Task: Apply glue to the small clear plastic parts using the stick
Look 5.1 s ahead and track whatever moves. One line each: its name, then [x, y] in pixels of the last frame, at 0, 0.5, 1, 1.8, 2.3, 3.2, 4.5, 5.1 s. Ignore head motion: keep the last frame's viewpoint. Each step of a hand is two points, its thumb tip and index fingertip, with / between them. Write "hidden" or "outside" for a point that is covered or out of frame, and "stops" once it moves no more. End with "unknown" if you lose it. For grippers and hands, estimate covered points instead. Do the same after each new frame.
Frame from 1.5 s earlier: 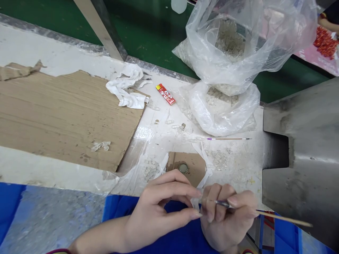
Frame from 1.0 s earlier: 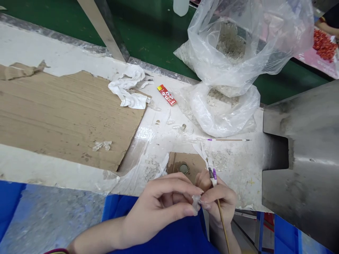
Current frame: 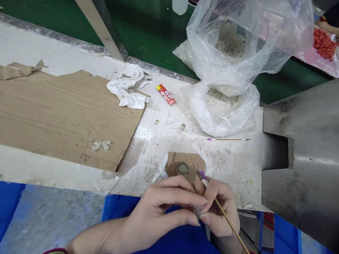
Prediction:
thin wooden glue brush with purple collar: [220, 207] [220, 209] [218, 215] [220, 213] [228, 181] [206, 201] [230, 184] [242, 191]
small clear plastic part: [198, 211] [199, 217] [197, 222] [200, 219] [183, 178] [169, 144] [191, 198] [187, 200]
left hand: [203, 220]/[212, 207] [197, 220]/[214, 208] [190, 220]/[213, 219] [197, 226]/[214, 215] [183, 148]/[190, 143] [168, 147]/[173, 142] [187, 188]/[196, 197] [201, 204]/[203, 204]
right hand: [201, 222]/[206, 222] [197, 227]/[205, 225] [187, 234]/[197, 234] [200, 230]/[198, 231] [221, 164]/[222, 167] [189, 176]/[186, 177] [233, 179]/[217, 192] [242, 187]/[221, 205]

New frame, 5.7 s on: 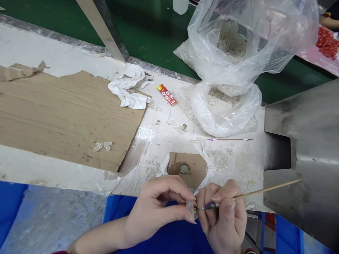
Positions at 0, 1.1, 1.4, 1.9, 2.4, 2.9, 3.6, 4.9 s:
thin wooden glue brush with purple collar: [246, 195] [252, 204] [219, 201] [221, 206] [223, 202] [228, 207] [228, 210] [228, 212]
small clear plastic part: [191, 208] [191, 201] [190, 194] [192, 200] [197, 210] [197, 216] [199, 219] [201, 226]
left hand: [207, 221]/[198, 203] [197, 207]/[199, 195] [199, 207]/[203, 185] [198, 214]/[204, 193] [202, 226]/[211, 202] [206, 233]/[215, 207] [203, 227]/[217, 211] [198, 227]/[215, 214]
right hand: [230, 193]/[215, 210] [238, 186]/[230, 180] [203, 179]/[198, 177] [199, 197]/[194, 198] [206, 219]/[199, 219] [204, 223]/[203, 226] [201, 221]/[202, 225] [194, 225]/[209, 230]

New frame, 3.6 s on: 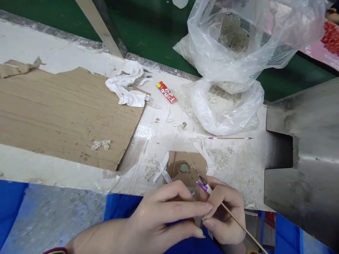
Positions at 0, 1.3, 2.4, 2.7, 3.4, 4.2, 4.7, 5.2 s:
thin wooden glue brush with purple collar: [229, 212] [228, 214] [227, 218] [226, 218] [226, 214] [228, 211] [241, 198] [240, 194]
small clear plastic part: [199, 221] [201, 228] [208, 219] [208, 221] [206, 217] [209, 213] hidden hidden
left hand: [202, 229]/[218, 212] [197, 229]/[215, 216] [202, 224]/[205, 219] [200, 225]/[206, 223] [201, 222]/[212, 212] [204, 222]/[211, 205] [180, 132]/[187, 131] [188, 132]/[188, 126]
right hand: [201, 223]/[201, 227] [193, 227]/[208, 232] [199, 222]/[198, 228] [195, 221]/[202, 231] [199, 222]/[198, 228] [201, 215]/[203, 219] [228, 162]/[219, 169] [229, 162]/[220, 157]

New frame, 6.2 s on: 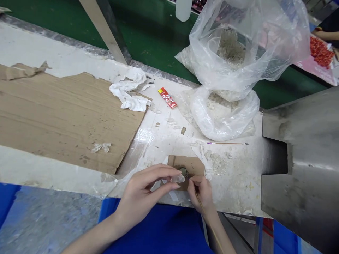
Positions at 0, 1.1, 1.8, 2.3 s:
thin wooden glue brush with purple collar: [208, 219] [229, 201] [240, 208] [245, 208]
small clear plastic part: [178, 179] [182, 223] [187, 228] [188, 228]
left hand: [174, 180]/[184, 176] [199, 224]/[193, 218] [200, 225]/[194, 225] [199, 226]/[194, 229]
right hand: [187, 182]/[186, 179] [224, 197]/[213, 214] [221, 210]/[209, 220] [221, 211]/[209, 222]

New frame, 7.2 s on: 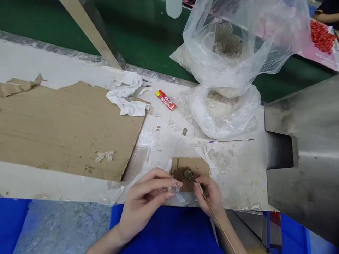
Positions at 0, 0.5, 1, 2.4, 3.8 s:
thin wooden glue brush with purple collar: [213, 212] [210, 210] [254, 192] [231, 211] [231, 212]
small clear plastic part: [174, 188] [178, 176] [199, 198] [201, 216] [201, 213]
left hand: [177, 191]/[182, 185] [179, 180]/[183, 171] [204, 204]/[209, 188] [208, 222]/[215, 202] [211, 230]/[217, 198]
right hand: [195, 183]/[193, 184] [191, 181]/[191, 187] [246, 192]/[228, 199] [200, 199]/[194, 205] [206, 216]/[200, 217]

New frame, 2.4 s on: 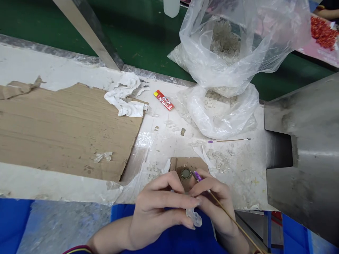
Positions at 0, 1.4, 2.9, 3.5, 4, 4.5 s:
thin wooden glue brush with purple collar: [225, 211] [225, 212] [226, 216] [226, 218] [225, 220] [228, 223]
small clear plastic part: [194, 217] [195, 213] [198, 226] [199, 230] stops
left hand: [201, 223]/[208, 202] [205, 230]/[211, 198] [194, 229]/[206, 216] [196, 243]/[214, 218] [195, 240]/[213, 223] [199, 238]/[213, 225]
right hand: [194, 199]/[189, 205] [201, 216]/[194, 217] [199, 234]/[200, 230] [199, 237]/[199, 235] [191, 241]/[202, 239] [203, 242]/[204, 243]

